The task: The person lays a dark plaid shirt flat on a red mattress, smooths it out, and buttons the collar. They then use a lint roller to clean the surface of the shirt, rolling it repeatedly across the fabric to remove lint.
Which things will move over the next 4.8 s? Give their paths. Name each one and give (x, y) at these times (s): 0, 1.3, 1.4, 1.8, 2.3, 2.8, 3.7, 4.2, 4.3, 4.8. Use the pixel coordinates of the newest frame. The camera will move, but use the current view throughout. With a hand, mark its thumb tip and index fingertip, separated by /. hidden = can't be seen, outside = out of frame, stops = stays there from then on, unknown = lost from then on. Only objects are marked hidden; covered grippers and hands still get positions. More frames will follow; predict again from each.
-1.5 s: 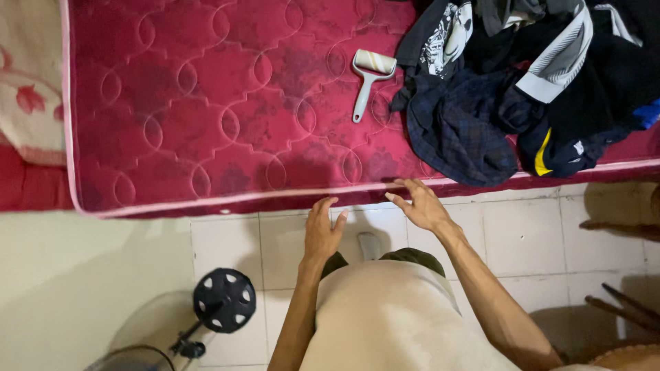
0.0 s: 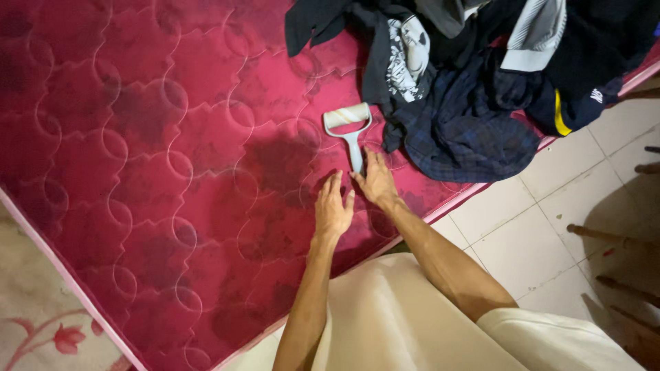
dark plaid shirt: (469, 129) (446, 133) (446, 133) (432, 129) (407, 145) (387, 144) (421, 142) (395, 141) (389, 138) (359, 143)
navy garment with yellow stripes: (577, 103) (577, 103) (577, 103) (577, 103) (577, 103) (461, 137) (473, 125) (490, 114) (505, 111) (487, 103)
left hand: (352, 193)/(338, 170) (325, 122)/(313, 108) (329, 126)/(321, 113) (394, 134)/(379, 116) (378, 168)/(374, 149) (323, 178)/(320, 163) (383, 165)/(380, 126) (317, 169)/(313, 138) (308, 178)/(302, 143) (347, 164)/(318, 122)
right hand: (352, 174)/(368, 146) (411, 160)/(432, 140) (414, 160)/(427, 143) (398, 175)/(407, 166) (362, 201)/(368, 196) (415, 173)/(472, 153) (449, 177)/(508, 181) (513, 136)/(552, 145) (553, 139)/(557, 138) (457, 109)/(507, 98)

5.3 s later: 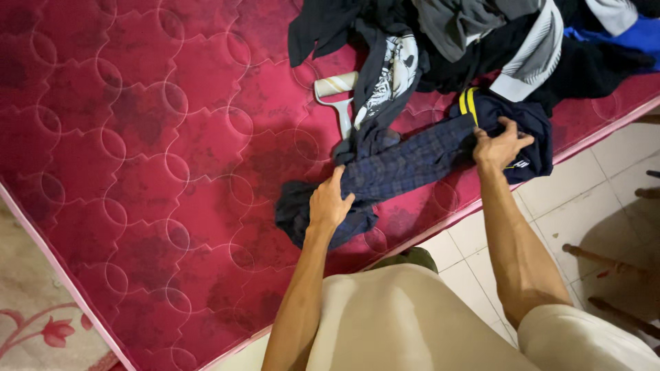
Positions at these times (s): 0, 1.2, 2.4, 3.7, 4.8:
dark plaid shirt: (376, 177) (328, 218) (293, 219) (258, 246) (253, 249)
navy garment with yellow stripes: (507, 132) (534, 70) stops
left hand: (352, 196)/(343, 167) (297, 221)/(305, 230) (243, 236)/(237, 233) (218, 241)/(206, 237) (196, 252)/(193, 249)
right hand: (477, 130)/(503, 119) (341, 214)/(345, 189) (362, 225)/(360, 216) (285, 214)/(297, 197) (251, 201)/(257, 191)

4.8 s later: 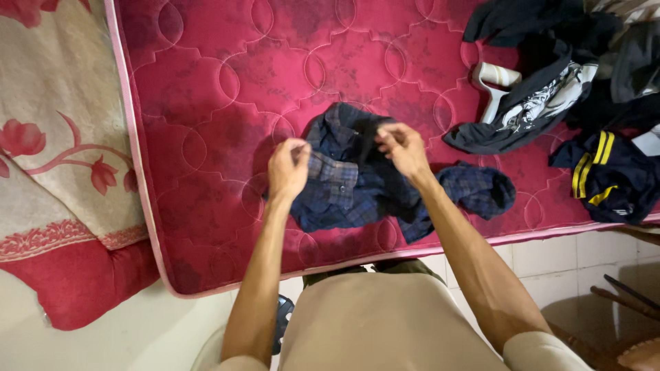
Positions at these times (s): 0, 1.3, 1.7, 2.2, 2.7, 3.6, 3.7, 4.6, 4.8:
dark plaid shirt: (356, 175) (347, 185) (335, 164) (328, 147) (325, 121) (309, 59) (307, 57) (313, 53) (313, 51)
left hand: (307, 148)/(303, 145) (274, 198)/(274, 185) (229, 169)/(230, 153) (238, 143)/(223, 145) (216, 104)/(194, 106) (170, 41)/(161, 55) (157, 32)/(150, 46) (247, 81)/(244, 88) (276, 95)/(276, 103)
right hand: (381, 133)/(384, 129) (400, 145)/(396, 145) (387, 102)/(386, 102) (367, 92)/(378, 77) (371, 48)/(388, 35) outside outside (410, 35)/(437, 15) (419, 60)/(446, 54)

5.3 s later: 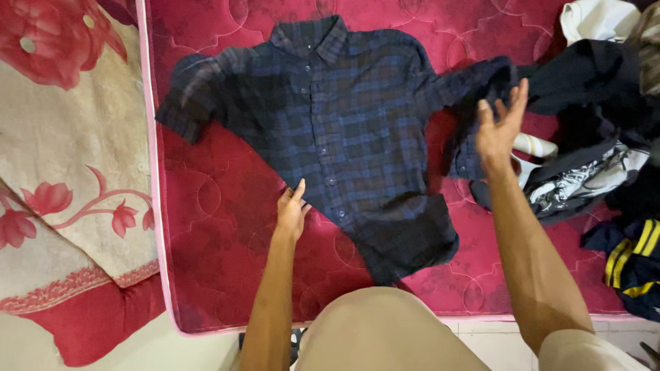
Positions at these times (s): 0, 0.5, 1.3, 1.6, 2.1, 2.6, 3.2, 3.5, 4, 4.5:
dark plaid shirt: (345, 139) (349, 148) (359, 150) (347, 158) (326, 184) (309, 192) (314, 215) (309, 224) (306, 214) (310, 192)
left hand: (302, 183)/(303, 182) (330, 214)/(331, 208) (356, 217)/(356, 208) (333, 230)/(331, 226) (249, 287)/(251, 291) (223, 317)/(225, 316) (208, 310)/(209, 312) (206, 327)/(206, 328) (217, 319)/(209, 322) (207, 236)/(203, 243)
right hand: (486, 110)/(519, 87) (428, 216)/(433, 213) (447, 235)/(435, 231) (455, 227)/(445, 225) (439, 236)/(434, 235) (424, 247)/(423, 251) (434, 267)/(440, 269) (417, 283)/(427, 284) (419, 282)/(437, 280) (422, 216)/(435, 221)

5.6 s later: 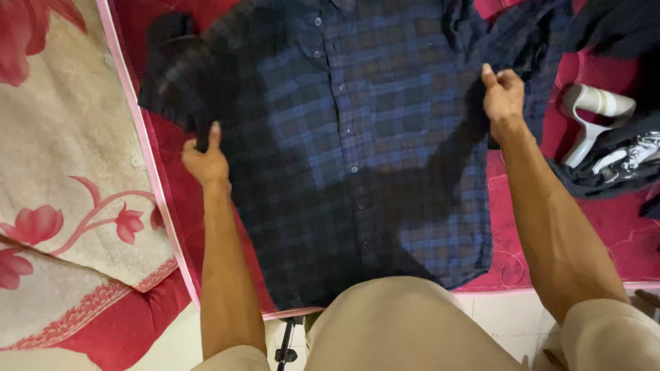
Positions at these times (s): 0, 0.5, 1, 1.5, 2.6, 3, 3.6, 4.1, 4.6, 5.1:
dark plaid shirt: (351, 139) (351, 150) (349, 155) (351, 170) (376, 224) (382, 239) (382, 257) (387, 274) (387, 293) (382, 281)
left hand: (217, 125)/(210, 142) (207, 129)/(204, 149) (218, 165)/(223, 174) (230, 194)/(235, 206) (269, 284)/(271, 292) (277, 301)/(277, 316) (287, 325)/(278, 337) (299, 352)/(289, 353) outside/(349, 363) (384, 369)/(381, 353)
right hand: (485, 66)/(488, 80) (489, 79)/(501, 89) (484, 115)/(491, 124) (482, 156)/(488, 164) (504, 243)/(514, 259) (517, 262)/(521, 268) (516, 293)/(523, 298) (517, 316)/(526, 317) (475, 354)/(499, 346) outside/(401, 355)

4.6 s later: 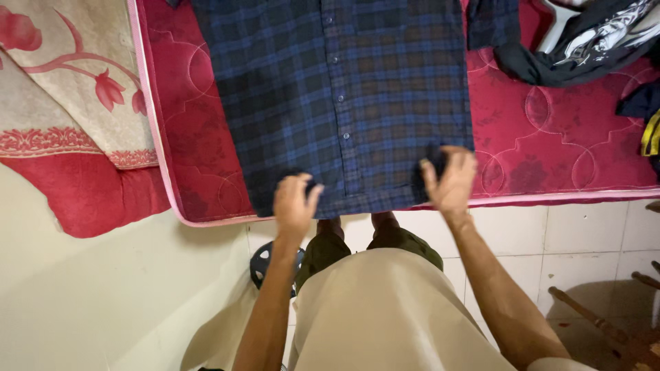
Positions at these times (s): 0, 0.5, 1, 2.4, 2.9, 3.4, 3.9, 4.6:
dark plaid shirt: (340, 98) (338, 96) (339, 92) (343, 95) (339, 97) (340, 92) (342, 93) (347, 78)
left hand: (320, 186)/(307, 176) (343, 199)/(340, 179) (341, 194)/(341, 186) (268, 195)/(261, 203) (257, 194)/(263, 196) (260, 197)/(261, 203) (261, 200)/(247, 196) (379, 194)/(379, 172)
right hand: (424, 162)/(445, 149) (357, 204)/(358, 176) (356, 197)/(353, 177) (360, 198)/(358, 182) (367, 193)/(361, 184) (369, 197)/(366, 189) (369, 198)/(369, 180) (468, 158)/(464, 162)

